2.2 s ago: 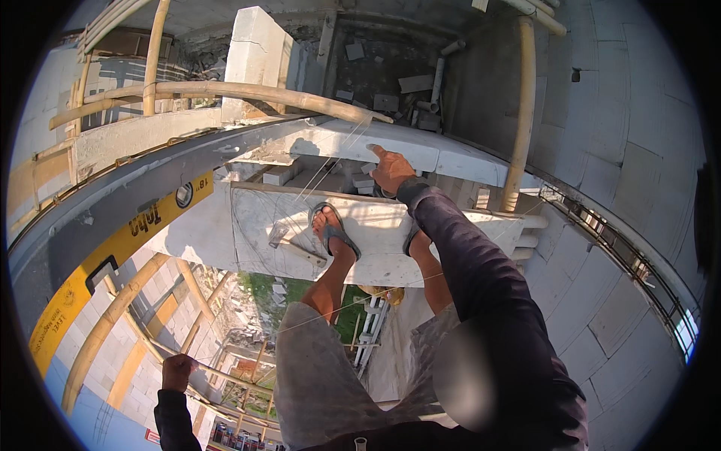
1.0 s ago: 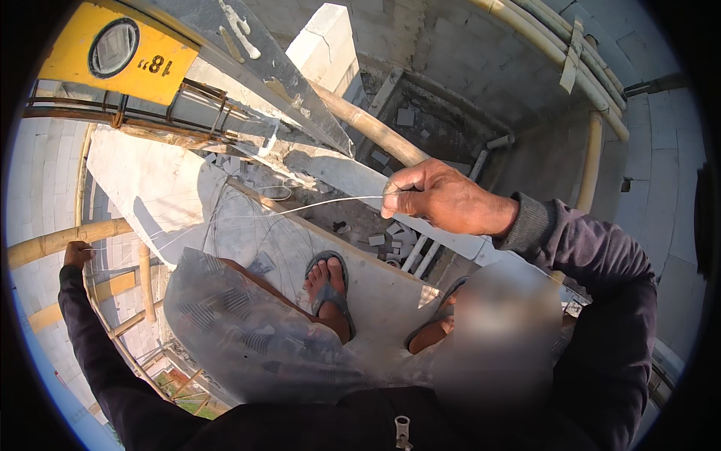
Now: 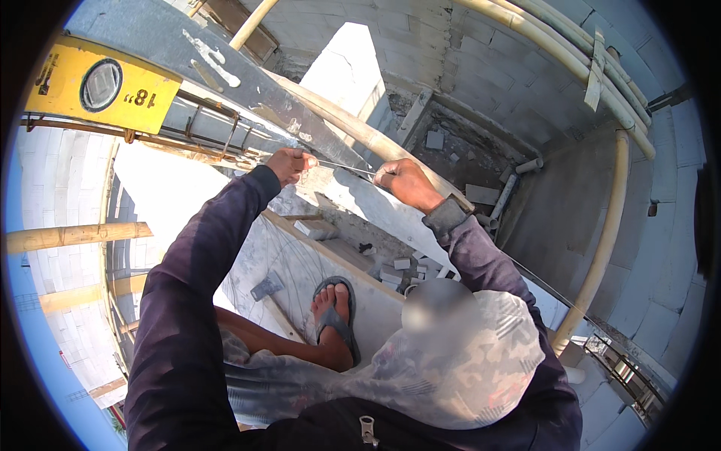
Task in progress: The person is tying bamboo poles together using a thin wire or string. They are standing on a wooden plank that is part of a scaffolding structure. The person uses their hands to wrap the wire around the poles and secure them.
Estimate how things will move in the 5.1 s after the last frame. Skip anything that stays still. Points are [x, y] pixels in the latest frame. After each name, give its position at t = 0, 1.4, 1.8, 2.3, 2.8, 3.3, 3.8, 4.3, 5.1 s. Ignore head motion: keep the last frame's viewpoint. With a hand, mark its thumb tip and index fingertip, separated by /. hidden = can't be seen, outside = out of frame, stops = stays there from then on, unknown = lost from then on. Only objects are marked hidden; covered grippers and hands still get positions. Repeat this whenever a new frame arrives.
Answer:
thin white string: [344, 167] [506, 346] [358, 299] [360, 302] [326, 314] [314, 317] [316, 316] [298, 316] [326, 194]
left hand: [314, 163]/[316, 163] [454, 348]/[441, 343] outside/[490, 446] unknown
right hand: [379, 182]/[377, 182] [557, 343]/[535, 328] [575, 418]/[579, 407] [571, 422]/[575, 414] [545, 433]/[555, 425] [537, 434]/[549, 426] [530, 432]/[549, 425] [521, 427]/[532, 415] [364, 195]/[365, 189]

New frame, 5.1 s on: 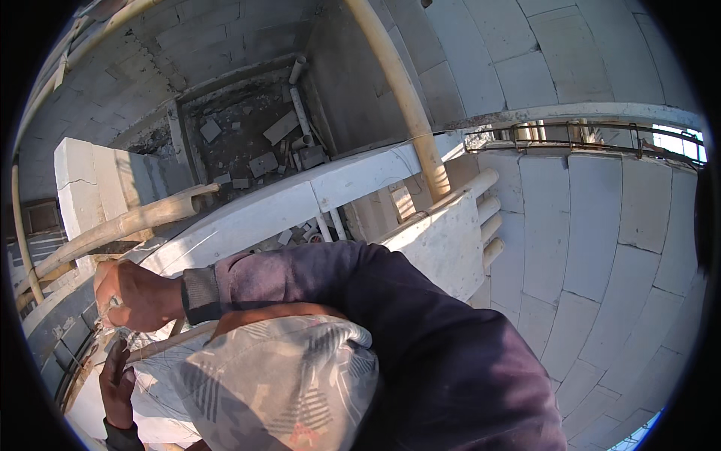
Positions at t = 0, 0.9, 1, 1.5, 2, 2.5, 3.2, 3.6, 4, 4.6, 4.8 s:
thin white string: [117, 331] [112, 222] [111, 228] [76, 329] [154, 232] [183, 268] [172, 321] [167, 330] [154, 318] [201, 307] [202, 308]
left hand: [128, 380]/[119, 353] [117, 244]/[116, 227] [111, 241]/[113, 228] [106, 226]/[114, 225] [113, 234]/[122, 236] [140, 274]/[144, 268] [179, 320]/[181, 313] [169, 330]/[172, 325] [162, 331]/[164, 326] [167, 325]/[168, 321] [170, 325]/[172, 322]
right hand: [112, 322]/[112, 313] [120, 229]/[122, 227] [131, 241]/[126, 222] unknown

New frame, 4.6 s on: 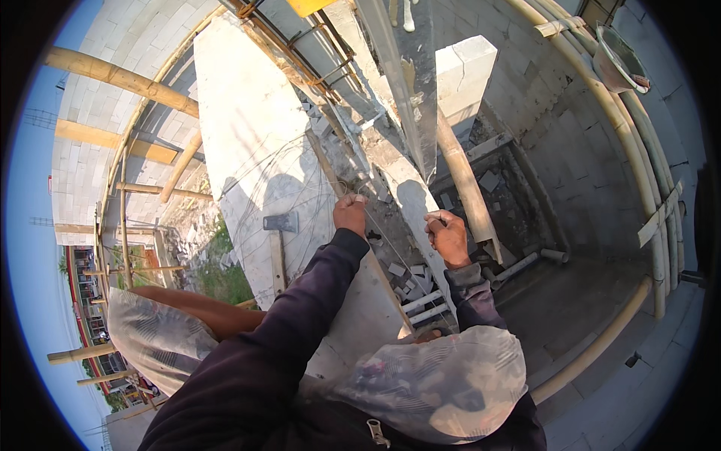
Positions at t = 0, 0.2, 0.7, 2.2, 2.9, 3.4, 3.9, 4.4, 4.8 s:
thin white string: [389, 242] [390, 246] [519, 187] [561, 251] [542, 269] [539, 274] [539, 267] [530, 276] [528, 278]
left hand: [360, 196]/[364, 197] [359, 199]/[363, 201] [369, 189]/[373, 194] [560, 207]/[563, 213] [578, 214]/[573, 228] [578, 229]/[570, 234] [573, 218]/[568, 221] [567, 239]/[567, 241] [569, 247]/[567, 251]
right hand: [432, 219]/[427, 220] [480, 221]/[474, 220] [614, 271]/[609, 264] [551, 299]/[553, 290] [583, 267]/[586, 250] [587, 245]/[583, 239] [579, 240]/[578, 240] [579, 250]/[581, 244] [577, 254]/[572, 243]

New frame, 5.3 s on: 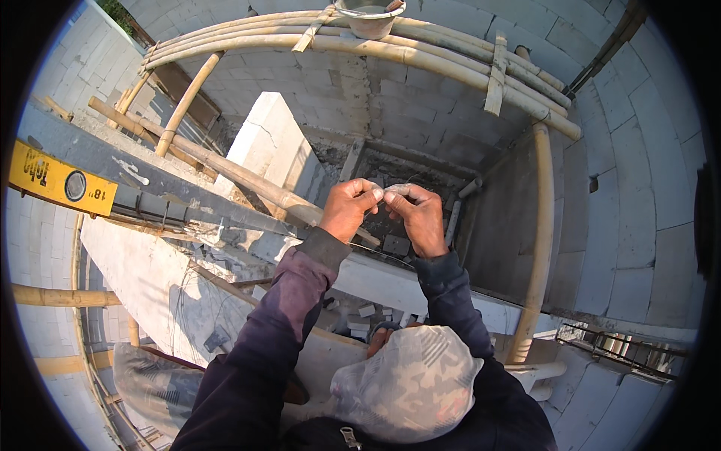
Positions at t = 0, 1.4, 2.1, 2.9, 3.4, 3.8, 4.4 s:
thin white string: [377, 250] [381, 197] [381, 199] [392, 261] [397, 264] [385, 265] [381, 209]
left hand: [380, 191]/[381, 197] [372, 193]/[375, 200] [372, 199]/[371, 203] [385, 205]/[388, 200] [398, 203]/[395, 202] [387, 201]/[385, 200] [373, 205]/[374, 204]
right hand: [389, 194]/[384, 192] [387, 197]/[385, 195] [386, 199]/[388, 200] [386, 214]/[391, 213] [403, 197]/[402, 196] [382, 200]/[380, 188] [386, 216]/[392, 209]

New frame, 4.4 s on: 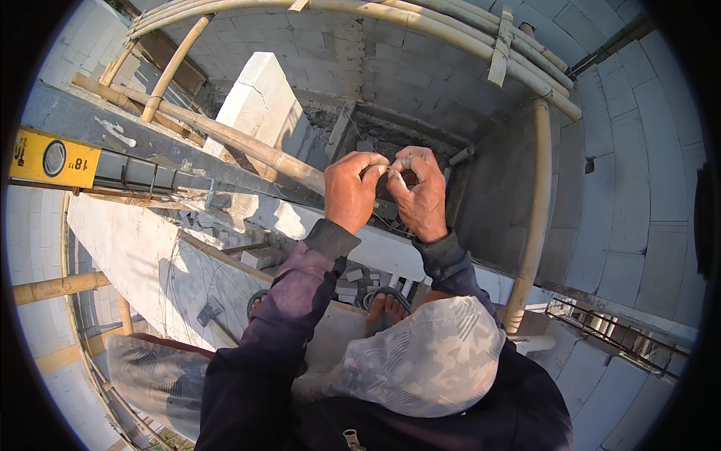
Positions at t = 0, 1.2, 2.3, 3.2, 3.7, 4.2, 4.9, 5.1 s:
thin white string: [389, 169] [399, 176] [393, 162] [387, 168] [371, 174] [259, 295] [276, 251] [290, 241]
left hand: [380, 164]/[381, 164] [394, 167]/[395, 169] [365, 153]/[360, 160] [377, 162]/[373, 168] [337, 203]/[333, 209] [263, 296]/[269, 298] [235, 222]/[229, 220] [222, 214]/[218, 212]
right hand: [393, 176]/[399, 170] [402, 187]/[407, 178] [422, 170]/[418, 159] [388, 169]/[395, 166] [410, 145]/[415, 146] [262, 155]/[263, 149] [310, 280]/[306, 268] [336, 260]/[337, 260]

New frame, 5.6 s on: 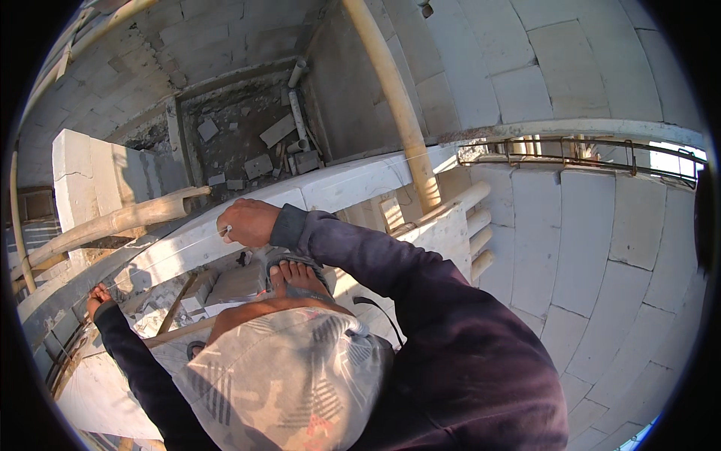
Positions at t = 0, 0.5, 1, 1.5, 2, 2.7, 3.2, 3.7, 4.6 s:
thin white string: [169, 255] [160, 253] [78, 255] [110, 253] [153, 251] [149, 250] [146, 244] [106, 243] [116, 297]
left hand: [92, 287]/[91, 284] [91, 287]/[94, 286] [84, 266]/[88, 259] [83, 258]/[87, 256] [116, 273]/[120, 266] [109, 270]/[112, 268] [111, 272]/[110, 269] [104, 262]/[99, 265] [124, 299]/[115, 287]
right hand: [231, 243]/[230, 237] [208, 234]/[209, 227] [71, 255]/[79, 241] [62, 268]/[63, 265] [59, 244]/[65, 246] [59, 249]/[63, 251] [62, 204]/[66, 209] [94, 191]/[100, 205] [134, 320]/[128, 321]

